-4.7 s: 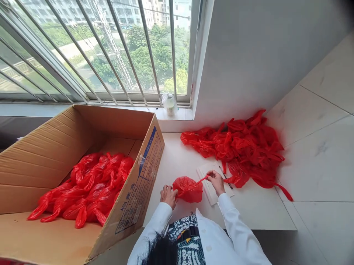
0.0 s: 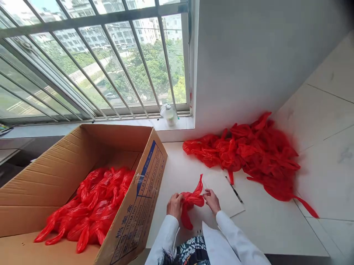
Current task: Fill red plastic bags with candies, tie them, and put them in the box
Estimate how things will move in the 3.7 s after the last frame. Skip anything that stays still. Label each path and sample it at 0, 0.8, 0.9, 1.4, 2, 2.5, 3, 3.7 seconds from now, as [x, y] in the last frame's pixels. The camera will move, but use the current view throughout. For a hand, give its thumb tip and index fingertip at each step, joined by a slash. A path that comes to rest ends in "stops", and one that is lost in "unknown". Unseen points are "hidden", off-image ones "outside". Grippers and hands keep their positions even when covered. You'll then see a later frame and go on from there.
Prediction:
red plastic bag with candies: [190, 201] [183, 207] [185, 209] [187, 211] [188, 202] [189, 195] [187, 204] [189, 201]
left hand: [181, 203]/[185, 202] [166, 212]/[171, 209] [167, 213]/[171, 207] [179, 210]/[183, 205] [178, 200]/[179, 197] [163, 200]/[166, 201] [184, 215]/[178, 201] [172, 205]/[168, 193]
right hand: [203, 195]/[201, 193] [203, 204]/[196, 199] [204, 207]/[197, 199] [194, 205]/[190, 205] [196, 198]/[198, 194] [206, 189]/[208, 184] [196, 200]/[193, 200] [207, 210]/[198, 191]

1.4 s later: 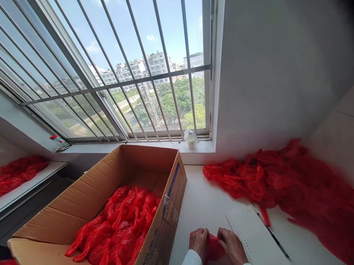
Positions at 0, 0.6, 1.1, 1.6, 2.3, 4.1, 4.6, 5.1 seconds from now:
red plastic bag with candies: [214, 247] [216, 233] [219, 221] [218, 232] [218, 231] [218, 233] [221, 230] [223, 228]
left hand: [205, 243]/[209, 237] [204, 228]/[206, 225] [192, 222]/[195, 224] [214, 247]/[206, 228] [198, 232]/[194, 217] [207, 240]/[199, 215] [208, 238]/[200, 213] [210, 239]/[201, 212]
right hand: [222, 240]/[217, 239] [225, 230]/[226, 225] [237, 218]/[239, 213] [229, 228]/[225, 228] [241, 250]/[226, 222] unknown

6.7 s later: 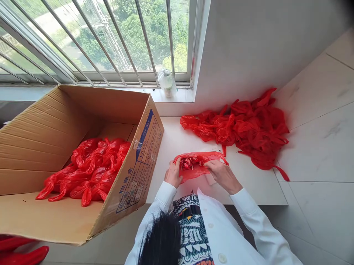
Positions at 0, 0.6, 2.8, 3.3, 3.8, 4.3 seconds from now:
red plastic bag with candies: [195, 165] [188, 161] [182, 175] [182, 171] [178, 177] [179, 177]
left hand: [179, 176]/[180, 158] [164, 167]/[165, 146] [181, 165]/[181, 168] unknown
right hand: [212, 168]/[205, 167] [210, 151]/[208, 142] [183, 162]/[180, 165] [185, 169]/[178, 169] [179, 174]/[171, 173] [189, 163]/[186, 165]

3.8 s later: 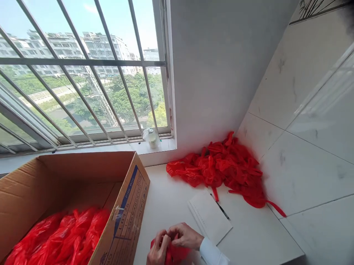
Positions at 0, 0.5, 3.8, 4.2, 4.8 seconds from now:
red plastic bag with candies: hidden hidden hidden [242, 176] [191, 238]
left hand: [170, 248]/[171, 241] [166, 256]/[169, 252] unknown
right hand: [176, 245]/[165, 246] [186, 223]/[182, 227] [241, 168]/[240, 162] [245, 173]/[241, 169] [192, 226]/[183, 223]

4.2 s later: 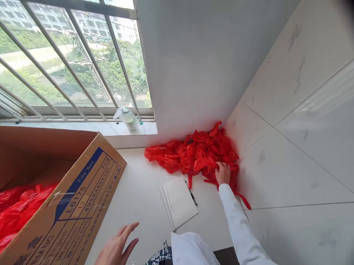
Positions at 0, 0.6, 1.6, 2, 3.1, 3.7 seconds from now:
red plastic bag with candies: [215, 171] [145, 227] [145, 215] [142, 215] [139, 203] [134, 205]
right hand: [218, 169]/[216, 164] [148, 217]/[140, 213] [162, 207]/[160, 207] [154, 214]/[152, 204] [150, 201]/[141, 192] [165, 193]/[158, 194]

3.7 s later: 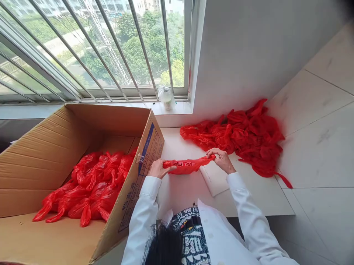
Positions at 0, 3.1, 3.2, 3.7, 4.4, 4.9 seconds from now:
red plastic bag with candies: [187, 166] [191, 174] [190, 174] [190, 174] [189, 175] [186, 174]
left hand: [173, 165]/[167, 169] [175, 176]/[174, 158] [174, 176]/[174, 158] [173, 178]/[174, 162] [170, 175]/[177, 170] [165, 174]/[172, 170]
right hand: [214, 159]/[208, 159] [189, 172]/[187, 170] unknown

